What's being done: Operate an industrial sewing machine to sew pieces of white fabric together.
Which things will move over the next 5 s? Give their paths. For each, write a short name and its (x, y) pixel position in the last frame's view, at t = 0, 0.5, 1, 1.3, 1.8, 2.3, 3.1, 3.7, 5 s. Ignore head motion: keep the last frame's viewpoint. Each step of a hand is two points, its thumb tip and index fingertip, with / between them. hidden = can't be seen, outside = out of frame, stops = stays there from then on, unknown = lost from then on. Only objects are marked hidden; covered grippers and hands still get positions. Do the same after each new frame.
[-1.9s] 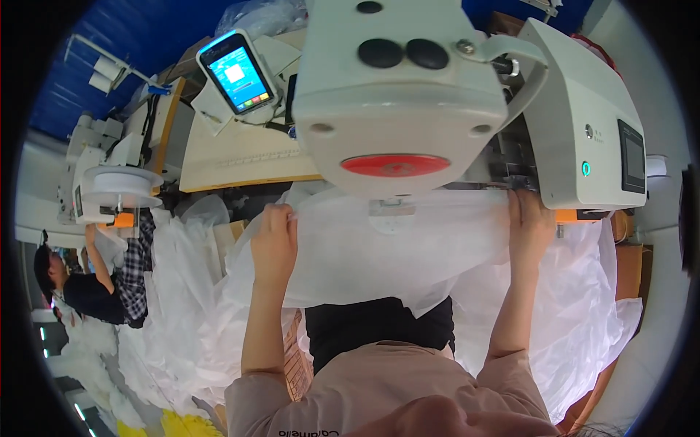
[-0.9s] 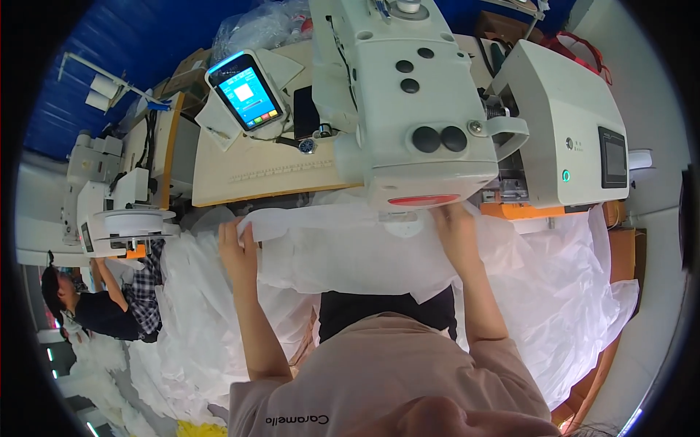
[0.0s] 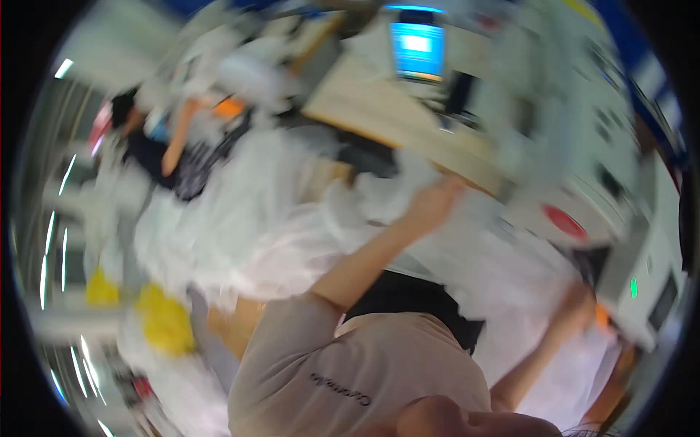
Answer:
sheer white fabric piece: (492, 249) (483, 239) (516, 267) (510, 307) hidden hidden hidden hidden hidden
sheer white fabric piece: hidden (284, 210) (373, 211) (383, 222) (390, 225) (452, 259) (443, 252) (438, 226) (444, 243)
left hand: (441, 194)/(441, 188) (347, 200)/(340, 191) (360, 176)/(351, 164) (321, 216)/(317, 210) (393, 258)/(398, 244) (470, 243)/(474, 232) (407, 194)/(403, 192) (336, 166)/(347, 151) (419, 196)/(418, 195)
right hand: (579, 288)/(580, 288) (598, 301)/(603, 297) (583, 307)/(594, 302) (542, 352)/(560, 332) (411, 272)/(423, 241) (501, 264)/(498, 260) (487, 350)/(489, 343) (529, 250)/(546, 242) (557, 245)/(565, 242)

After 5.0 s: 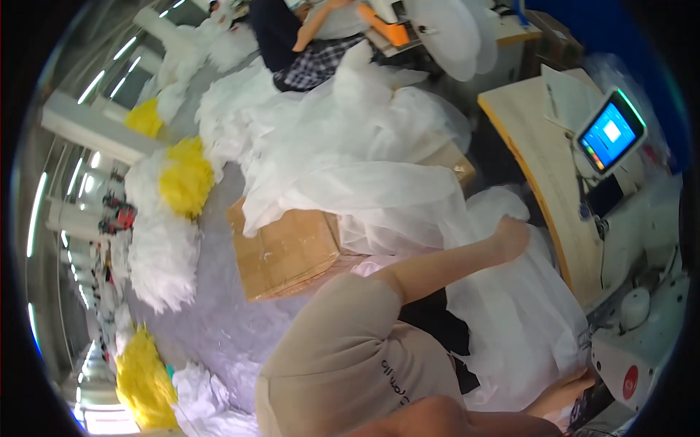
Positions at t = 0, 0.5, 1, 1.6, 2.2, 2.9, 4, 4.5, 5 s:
sheer white fabric piece: (509, 300) (516, 299) (547, 327) (532, 343) (526, 333) (533, 321) (512, 300) (508, 295) (525, 349)
sheer white fabric piece: hidden hidden hidden hidden hidden hidden hidden (359, 154) (433, 195)
left hand: (515, 243)/(514, 242) (479, 201)/(483, 195) (527, 189)/(542, 193) (538, 237)/(549, 239) (510, 233)/(517, 232) (487, 188)/(504, 181) (484, 206)/(488, 197) (385, 206)/(385, 199) (394, 226)/(384, 225)
right hand: (582, 368)/(587, 370) (572, 377)/(580, 375) (563, 393)/(564, 393) (569, 412)/(572, 416) (568, 380)/(570, 387) (570, 370)/(576, 375) (569, 414)/(574, 417) (569, 430)/(572, 435) (552, 430)/(563, 429)

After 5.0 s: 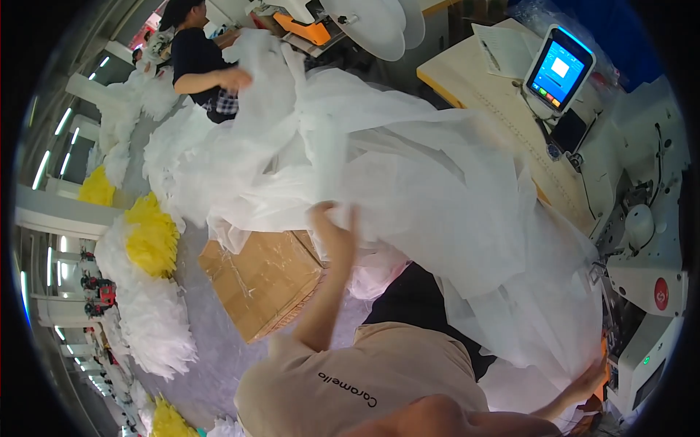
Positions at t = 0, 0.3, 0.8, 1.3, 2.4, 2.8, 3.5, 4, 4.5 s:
sheer white fabric piece: (536, 300) (527, 342) hidden hidden hidden hidden hidden hidden hidden
sheer white fabric piece: (399, 180) (435, 207) (463, 210) (511, 235) (529, 260) (528, 241) (547, 301) (543, 294) (529, 278)
left hand: (369, 223)/(358, 225) (394, 231)/(389, 216) (491, 280)/(492, 272) (508, 268)/(523, 266) (504, 192)/(511, 188) (459, 132)/(481, 125) (517, 198)/(532, 201) (520, 203)/(533, 201) (487, 188)/(503, 187)
right hand: (593, 365)/(603, 360) (548, 393)/(564, 383) (415, 219)/(420, 212) (547, 283)/(543, 283) (597, 294)/(604, 296) (591, 295)/(604, 296) (590, 352)/(590, 352) (602, 352)/(607, 353) (602, 301)/(611, 296)

